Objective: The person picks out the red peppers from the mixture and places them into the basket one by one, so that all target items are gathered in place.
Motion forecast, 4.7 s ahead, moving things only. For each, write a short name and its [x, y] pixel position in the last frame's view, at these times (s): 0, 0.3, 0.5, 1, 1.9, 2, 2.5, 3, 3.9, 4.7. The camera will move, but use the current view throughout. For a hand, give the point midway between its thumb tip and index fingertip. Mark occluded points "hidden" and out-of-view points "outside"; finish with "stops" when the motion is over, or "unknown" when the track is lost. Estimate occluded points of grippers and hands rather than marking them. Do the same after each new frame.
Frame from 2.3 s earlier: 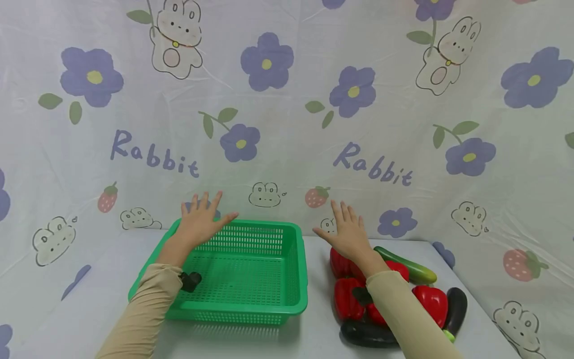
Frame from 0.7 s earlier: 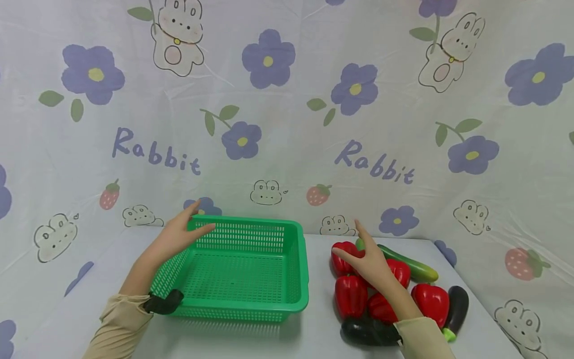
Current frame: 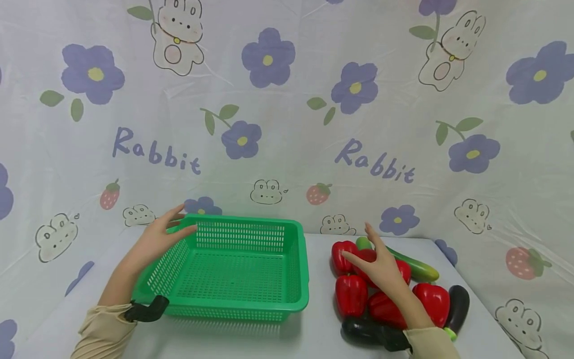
left hand: [205, 212] [196, 217] [190, 220] [180, 227] [170, 242] [171, 243] [170, 248] [170, 251] stops
right hand: [354, 232] [358, 235] [361, 237] [366, 244] [368, 251] [368, 251] [367, 249] [366, 252] [369, 254] [373, 248]

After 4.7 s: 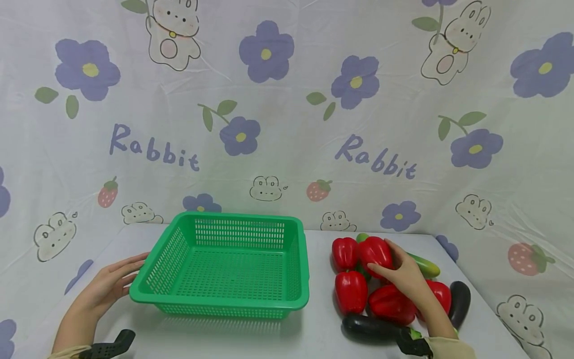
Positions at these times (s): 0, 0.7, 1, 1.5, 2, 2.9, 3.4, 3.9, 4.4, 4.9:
red bell pepper: [375, 254] [375, 252] [371, 249] [364, 244] [357, 240] [345, 234] [334, 230] [320, 228] [312, 227] [302, 226]
right hand: [374, 245] [374, 243] [372, 241] [366, 235] unknown

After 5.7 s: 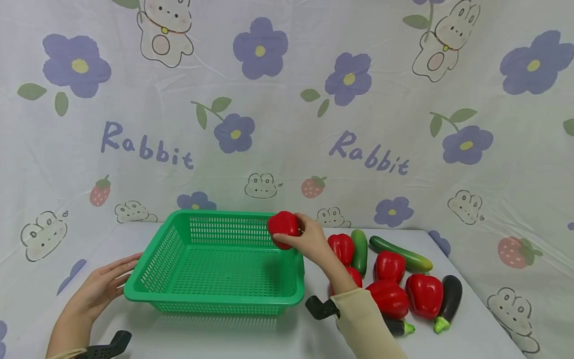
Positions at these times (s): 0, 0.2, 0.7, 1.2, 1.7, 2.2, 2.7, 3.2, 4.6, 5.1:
red bell pepper: [284, 228] [281, 231] [277, 237] [274, 240] [270, 246] [269, 253] [269, 258] [270, 261] [268, 267] [268, 271]
right hand: [291, 219] [287, 222] [281, 226] [279, 230] [274, 237] [273, 242] [272, 246] [271, 248] [270, 256] [270, 261]

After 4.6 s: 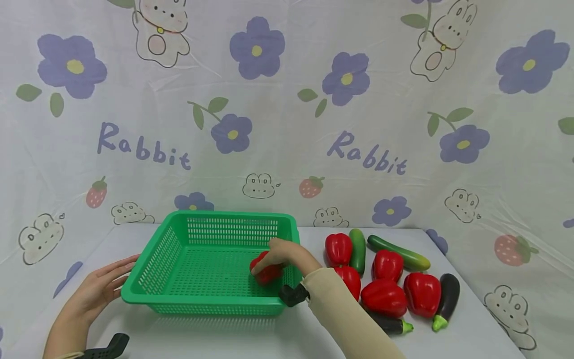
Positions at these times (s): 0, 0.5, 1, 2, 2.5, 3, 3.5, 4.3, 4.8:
red bell pepper: [266, 268] [266, 272] [266, 277] stops
right hand: [268, 256] [268, 262] [269, 266] [268, 259] [266, 248] [268, 240] [280, 233] [308, 230] [330, 231]

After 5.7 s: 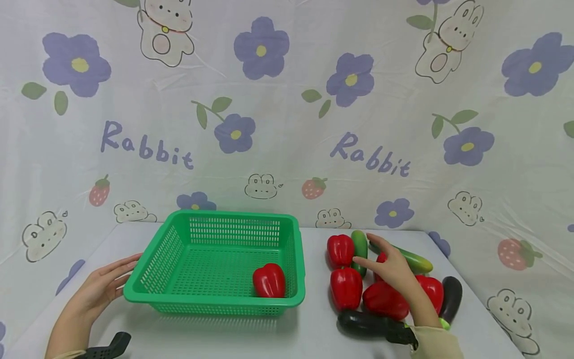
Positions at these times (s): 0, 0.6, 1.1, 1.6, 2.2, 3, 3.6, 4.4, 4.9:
red bell pepper: [388, 266] [388, 266] [388, 266] [390, 268] [390, 266] [389, 267] [386, 265] [384, 257] [378, 249]
right hand: [359, 240] [372, 245] [380, 249] [383, 250] [385, 253] [386, 254] [384, 253] [383, 246] [378, 240]

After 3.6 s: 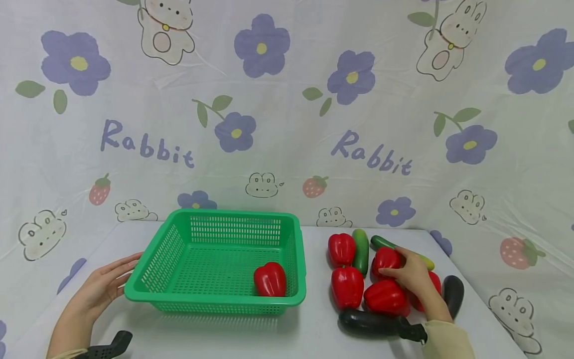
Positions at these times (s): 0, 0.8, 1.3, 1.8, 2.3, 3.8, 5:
red bell pepper: [387, 263] [385, 255] [380, 247] [375, 240] [364, 231] [321, 216] [286, 217]
right hand: [385, 251] [384, 244] [380, 238] [375, 231] [367, 223] [326, 211] [293, 210]

